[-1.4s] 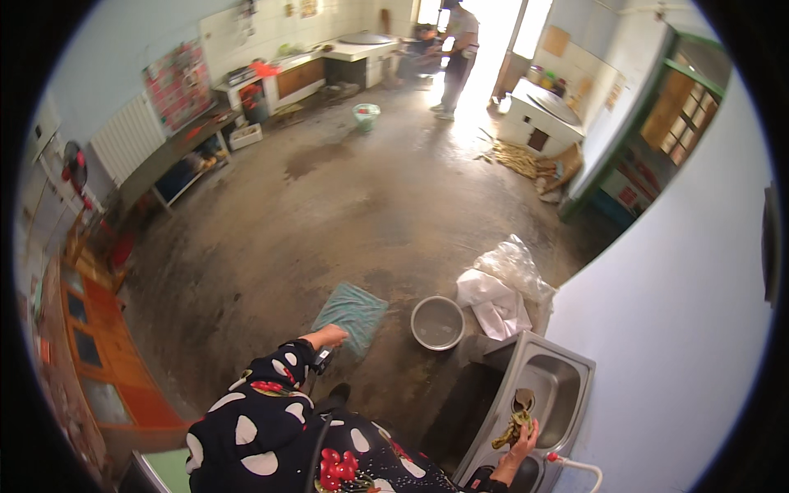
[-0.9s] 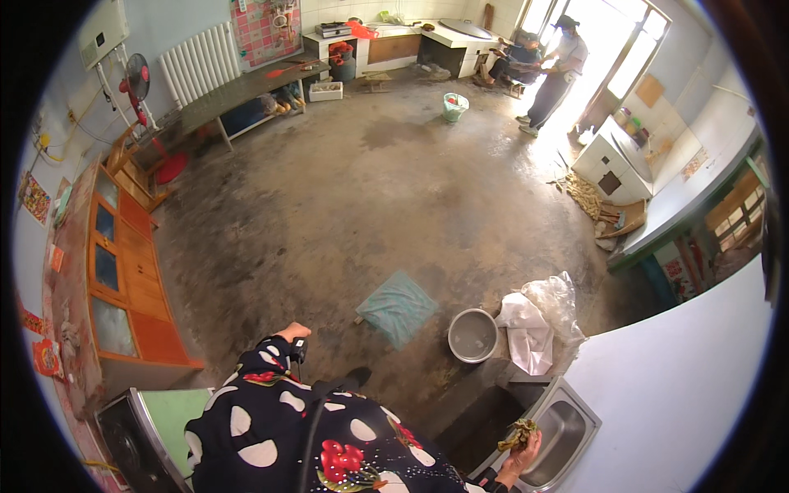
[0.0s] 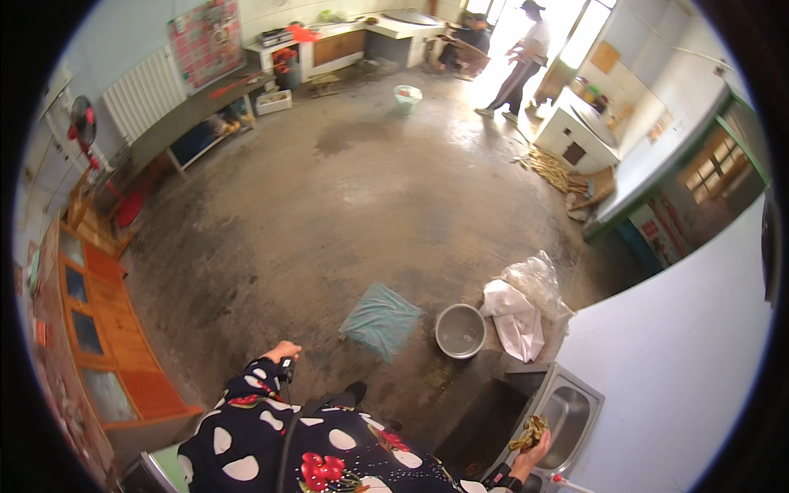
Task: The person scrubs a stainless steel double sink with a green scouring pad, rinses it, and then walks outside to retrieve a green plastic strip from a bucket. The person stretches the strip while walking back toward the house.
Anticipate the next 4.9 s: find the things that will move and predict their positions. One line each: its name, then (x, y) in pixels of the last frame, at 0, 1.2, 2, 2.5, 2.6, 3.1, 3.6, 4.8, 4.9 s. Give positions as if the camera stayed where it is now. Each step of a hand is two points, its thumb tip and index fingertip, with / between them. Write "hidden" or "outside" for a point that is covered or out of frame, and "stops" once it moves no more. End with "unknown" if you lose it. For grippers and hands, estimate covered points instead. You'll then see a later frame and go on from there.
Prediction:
left hand: (300, 348)/(298, 354) (309, 344)/(307, 350) (305, 343)/(303, 348) (299, 337)/(298, 341) (300, 336)/(299, 341) (297, 342)/(295, 345) (290, 344)/(283, 353) (226, 331)/(226, 332) (221, 305)/(220, 307)
right hand: (548, 434)/(548, 428) (537, 443)/(541, 436) (541, 437)/(548, 434) (529, 429)/(536, 429) (521, 428)/(528, 428) (525, 430)/(527, 432) (525, 440)/(534, 443) (450, 382)/(451, 382) (436, 374)/(437, 374)

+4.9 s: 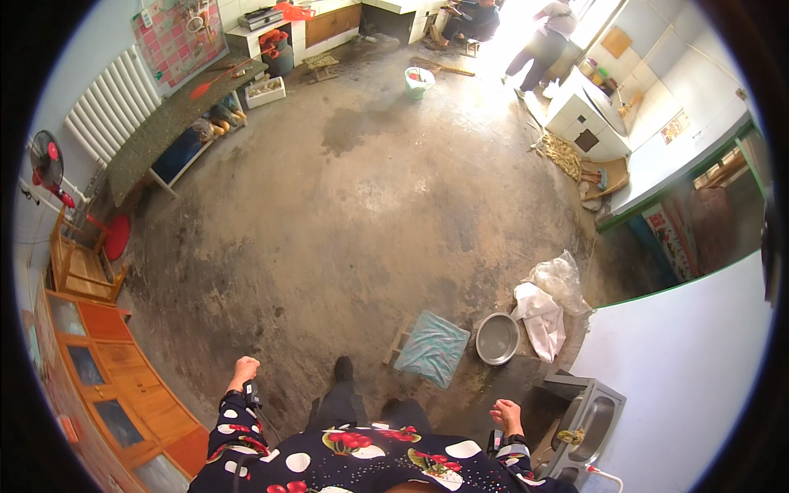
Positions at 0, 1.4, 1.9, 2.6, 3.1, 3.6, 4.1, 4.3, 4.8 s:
left hand: (260, 364)/(258, 365) (311, 198)/(309, 200) (385, 115)/(385, 117) (424, 88)/(421, 89) (460, 72)/(458, 73) (472, 69)/(471, 71) (503, 51)/(502, 52) (497, 55)/(497, 56) (506, 52)/(505, 54)
right hand: (498, 402)/(497, 401) (507, 265)/(505, 269) (523, 195)/(521, 199) (537, 159)/(535, 162) (553, 126)/(551, 128) (557, 109)/(556, 112) (558, 100)/(557, 101) (554, 81)/(553, 83) (541, 58)/(539, 60)

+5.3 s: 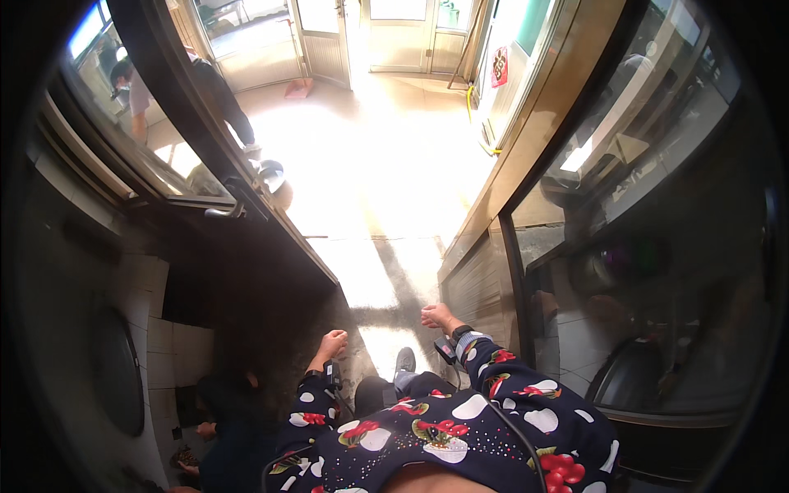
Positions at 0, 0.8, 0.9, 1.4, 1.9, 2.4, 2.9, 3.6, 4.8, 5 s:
metal-framed glass door with lever handle: (324, 31) (324, 31) (324, 31) (324, 31) (324, 31) (324, 31) (317, 34) (287, 35) (285, 14) (285, 14)
left hand: (347, 334)/(347, 333) (355, 193)/(356, 196) (336, 198)/(338, 200) (314, 200)/(315, 199) (345, 94)/(345, 98) (357, 51)/(355, 55) (365, 27)/(363, 29) (348, 35)/(343, 42) (350, 7)/(346, 3) (343, 5)/(338, 0)
right hand: (419, 312)/(419, 313) (459, 201)/(458, 205) (467, 200)/(466, 203) (446, 115)/(445, 118) (471, 109)/(471, 110) (426, 60)/(425, 62) (415, 46)/(415, 48) (408, 36)/(408, 38) (375, 38)/(375, 41) (360, 36)/(360, 40)

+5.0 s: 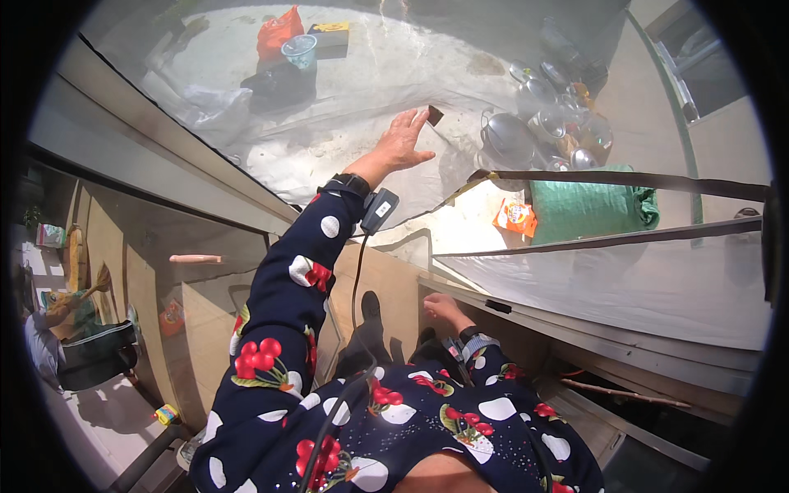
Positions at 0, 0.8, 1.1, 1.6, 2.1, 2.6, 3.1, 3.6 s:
mesh screen door curtain: (394, 113) (254, 101) (237, 171) hidden hidden hidden hidden hidden
left hand: (430, 156)/(425, 111) (259, 50)/(229, 45) (197, 159)/(184, 171) (315, 84)/(315, 88) (312, 73)/(310, 75) (309, 22)/(309, 27) (313, 7)/(314, 10) outside
right hand: (426, 304)/(424, 302) (464, 205)/(461, 205) (473, 176)/(470, 177) (505, 126)/(505, 129) (459, 38)/(459, 40) (429, 3)/(429, 4) outside outside

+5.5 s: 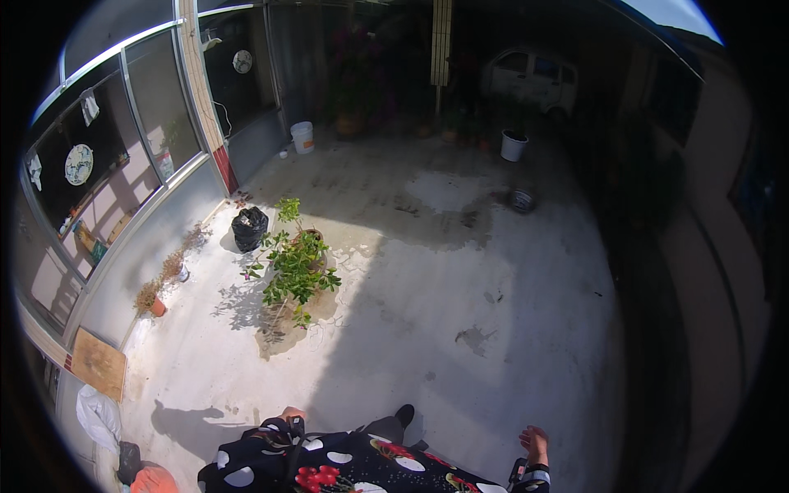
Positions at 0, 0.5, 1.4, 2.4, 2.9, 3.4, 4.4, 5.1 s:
left hand: (304, 415)/(303, 417) (420, 312)/(418, 315) (465, 280)/(462, 284) (504, 241)/(503, 245) (542, 170)/(541, 172) (522, 173)/(522, 175) (550, 123)/(550, 125) (547, 120)/(548, 121)
right hand: (530, 430)/(528, 429) (538, 413)/(536, 414) (595, 283)/(592, 286) (602, 208)/(601, 208) (614, 243)/(614, 244) (598, 176)/(597, 177) (579, 152)/(579, 153) (580, 150)/(580, 150)

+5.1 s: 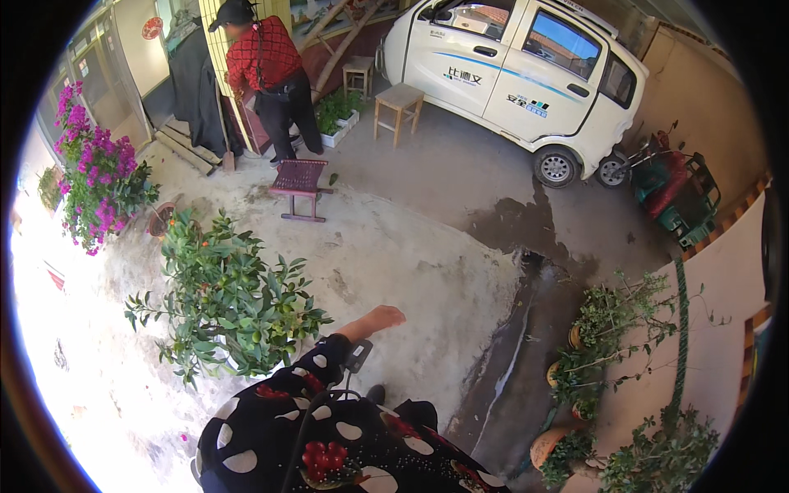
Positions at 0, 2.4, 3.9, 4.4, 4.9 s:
left hand: (398, 321)/(403, 323) (504, 153)/(504, 152) (614, 176)/(613, 177) (606, 161)/(605, 161) (606, 154)/(605, 155)
right hand: (472, 441)/(470, 442) (556, 259)/(551, 260) (638, 241)/(636, 241) (645, 196)/(644, 198) (640, 196)/(639, 198)

